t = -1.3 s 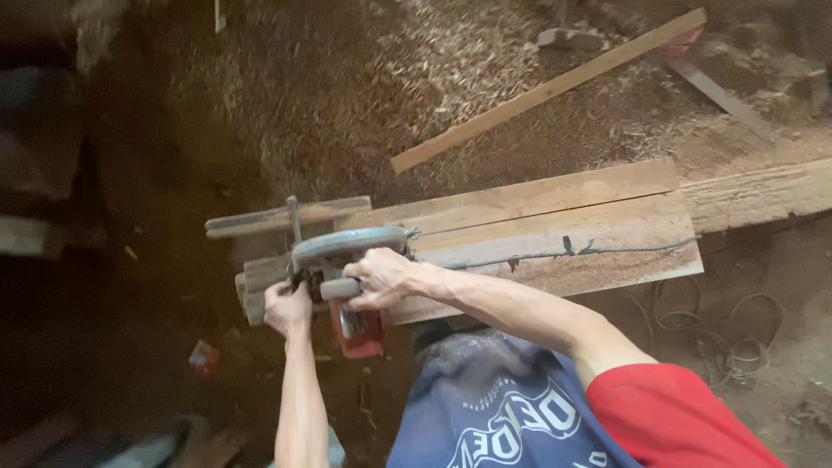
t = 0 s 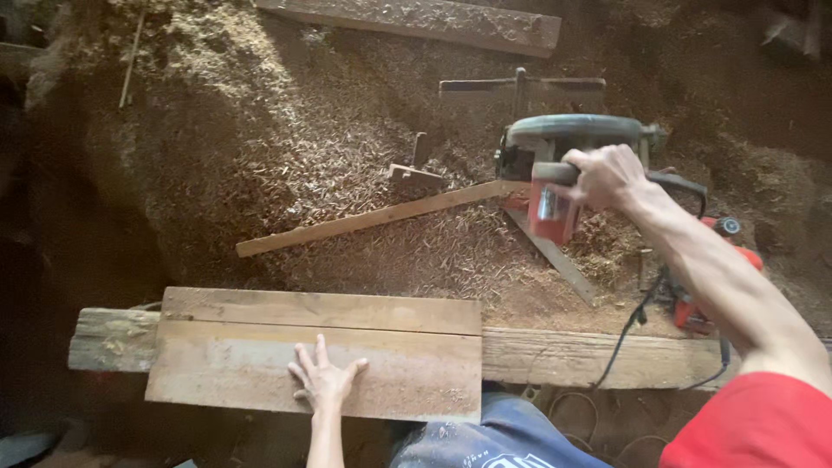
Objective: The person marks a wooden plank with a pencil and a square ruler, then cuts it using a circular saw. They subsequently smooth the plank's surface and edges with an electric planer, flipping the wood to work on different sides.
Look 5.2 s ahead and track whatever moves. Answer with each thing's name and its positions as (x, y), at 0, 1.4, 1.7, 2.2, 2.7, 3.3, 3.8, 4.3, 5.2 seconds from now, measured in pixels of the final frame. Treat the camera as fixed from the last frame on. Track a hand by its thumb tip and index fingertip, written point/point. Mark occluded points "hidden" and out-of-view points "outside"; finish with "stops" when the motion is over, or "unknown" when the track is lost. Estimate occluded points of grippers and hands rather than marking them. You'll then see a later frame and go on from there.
red and grey circular saw: (567, 162) (534, 177) stops
wide wooden plank: (316, 368) (267, 387) (270, 382) (284, 376) (272, 372) (264, 373) (229, 372) (200, 382) (239, 436)
narrow wooden offcut: (321, 309) (278, 323) (298, 331) (288, 210) (341, 53) stops
red electric planer: (712, 276) (712, 276) (712, 276) (712, 276) (712, 276) (712, 276) (712, 276) (712, 276) (659, 305)
left hand: (365, 365)/(318, 336) (346, 338)/(307, 342) (338, 345)/(305, 343) (341, 340)/(314, 344) (334, 340)/(303, 343) (293, 370)/(309, 370) (283, 373)/(275, 380) (320, 373)/(273, 403) (398, 392)/(339, 413)
right hand: (556, 187)/(568, 173) (376, 330)/(407, 309) (370, 317)/(402, 334) (417, 236)/(433, 250) (364, 160)/(372, 165) (385, 355)/(403, 328) (376, 391)/(385, 358) (423, 352)/(430, 323) (627, 278)/(629, 262)

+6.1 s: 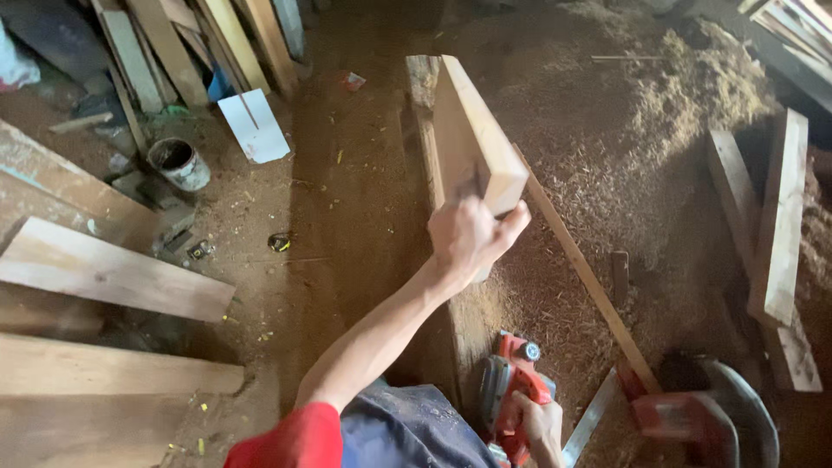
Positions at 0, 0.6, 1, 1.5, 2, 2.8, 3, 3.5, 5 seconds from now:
wide wooden plank: (471, 149) (484, 162) (472, 239) (478, 239) (487, 278) (481, 249) (479, 239) (479, 255) (483, 228)
red electric planer: (517, 396) (550, 413) (587, 415) (503, 335) (490, 192) (512, 345) (495, 265) (468, 166) (469, 131)
left hand: (527, 205)/(503, 204) (531, 245)/(501, 207) (506, 371)/(471, 321) (474, 381)/(483, 348) (459, 366)/(484, 339) (467, 366)/(477, 342) (464, 370)/(474, 349) (467, 337)/(474, 324) (504, 266)/(485, 261)
right hand: (518, 395)/(517, 392) (574, 389)/(554, 380) (630, 426)/(605, 426) (503, 341)/(504, 337) (488, 167)/(489, 166) (509, 351)/(514, 356) (495, 258)/(497, 265) (472, 143)/(485, 138) (475, 113)/(487, 103)

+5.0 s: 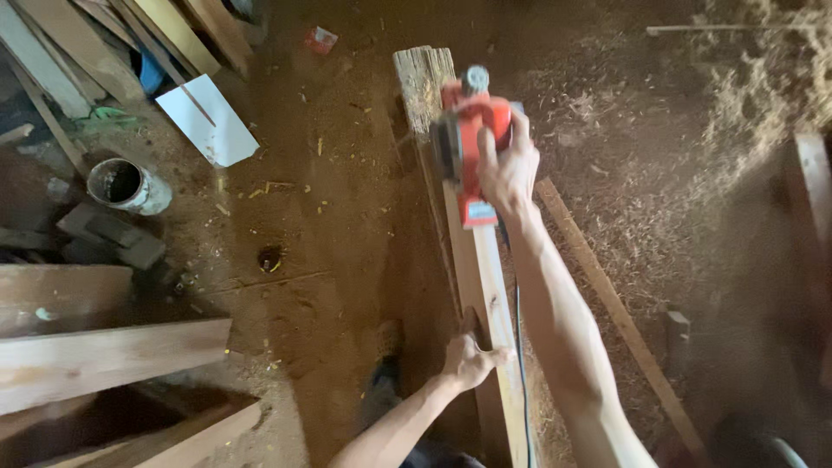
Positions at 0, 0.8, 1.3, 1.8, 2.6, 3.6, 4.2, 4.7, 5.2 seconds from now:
wide wooden plank: (484, 279) (483, 328) (490, 311) (486, 303) (493, 326) (494, 327) (472, 260) (480, 314) (562, 433)
red electric planer: (473, 146) (491, 271) outside (528, 394) (495, 239) (491, 188) outside outside outside
left hand: (513, 353)/(485, 320) (478, 382)/(468, 345) (481, 441)/(481, 403) outside/(495, 453) (525, 394)/(483, 345) (491, 414)/(475, 358) outside/(479, 416) outside/(478, 423) outside/(552, 411)
right hand: (485, 129)/(506, 107) (512, 270)/(519, 241) outside (538, 403)/(567, 367) (506, 232)/(515, 208) (499, 158)/(506, 143) outside/(533, 458) outside outside

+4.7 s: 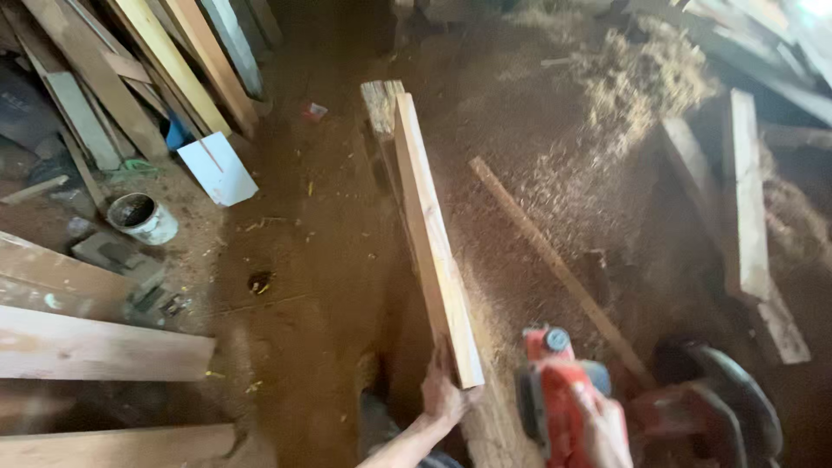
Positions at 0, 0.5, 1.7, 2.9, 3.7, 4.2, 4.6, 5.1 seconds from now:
wide wooden plank: (432, 241) (438, 174) (444, 181) (459, 286) (437, 240) (449, 254) (458, 259) (448, 270)
red electric planer: (566, 396) (519, 421) (521, 426) (491, 389) (465, 287) (574, 449) outside outside
left hand: (477, 381)/(442, 335) (493, 238)/(440, 184) (521, 233)/(453, 174) (481, 378)/(473, 347) (479, 385)/(467, 357) (451, 292)/(488, 283) (503, 317)/(504, 306) (434, 279)/(419, 258)
right hand: (572, 386)/(559, 380) (517, 404)/(502, 401) (524, 407)/(512, 404) (507, 408)/(495, 412) (475, 287)/(467, 291) (586, 455)/(579, 465) (549, 467)/(550, 462) (550, 465)/outside

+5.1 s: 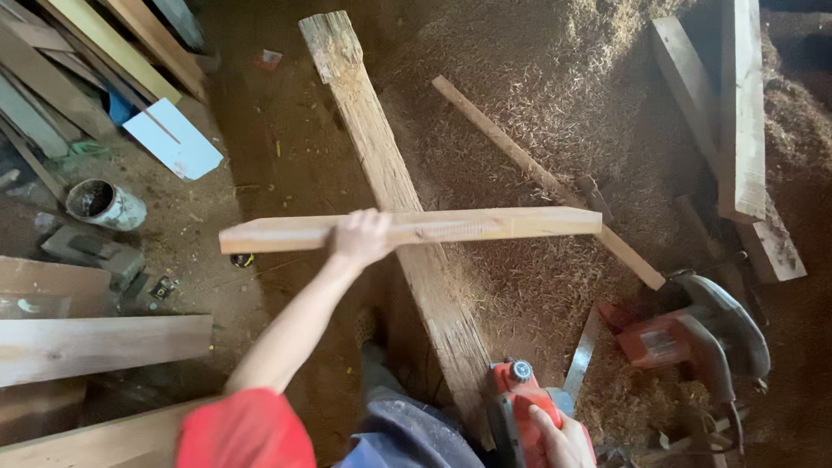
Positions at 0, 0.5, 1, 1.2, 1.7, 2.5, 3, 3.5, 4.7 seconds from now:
wide wooden plank: (413, 229) (417, 190) (393, 195) (396, 199) (387, 197) (391, 172) (372, 150) (363, 146) (434, 239)
red electric planer: (536, 416) (542, 416) (544, 416) (535, 418) (525, 389) (489, 355) (496, 365) (497, 365) (467, 346)
left hand: (399, 241)/(382, 221) (352, 248)/(325, 234) (419, 264)/(398, 254) (442, 267)/(401, 236) (466, 324)/(415, 284) (409, 255)/(423, 237) (410, 202)/(360, 132) (403, 201)/(360, 133) (468, 333)/(454, 302)
right hand: (533, 411)/(534, 415) (536, 403)/(537, 414) (535, 404)/(530, 397) (528, 404)/(524, 398) (517, 406)/(519, 389) (494, 366)/(493, 361) (497, 373)/(497, 370) (498, 375)/(496, 376) (484, 367)/(472, 370)

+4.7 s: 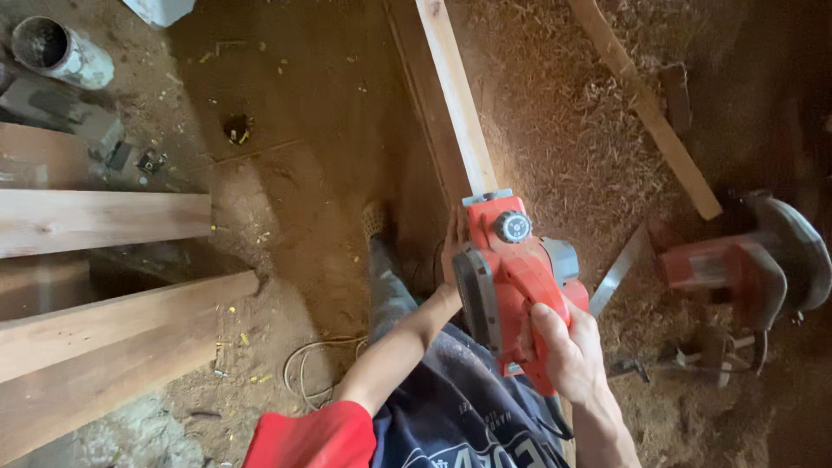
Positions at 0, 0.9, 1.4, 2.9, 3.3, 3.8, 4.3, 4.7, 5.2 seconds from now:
wide wooden plank: (462, 130) (434, 53) (436, 64) (493, 2) (445, 61) (471, 120) (476, 92) (459, 46) (475, 130)
red electric planer: (517, 279) (480, 151) (577, 213) (558, 316) (583, 317) (561, 315) (541, 251) (512, 148) (481, 52)
left hand: (493, 243)/(481, 210) (513, 239)/(485, 208) (508, 249)/(460, 199) (530, 159)/(455, 4) (516, 247)/(465, 194) (497, 237)/(469, 200) (503, 252)/(489, 210) (506, 261)/(486, 216) (525, 266)/(488, 223)
right hand: (540, 307)/(520, 305) (501, 127)/(487, 144) (590, 246)/(597, 232) (542, 312)/(548, 307) (575, 327)/(578, 328) (567, 370)/(570, 345) (546, 282)/(553, 286) (517, 143)/(511, 148) outside/(477, 31)

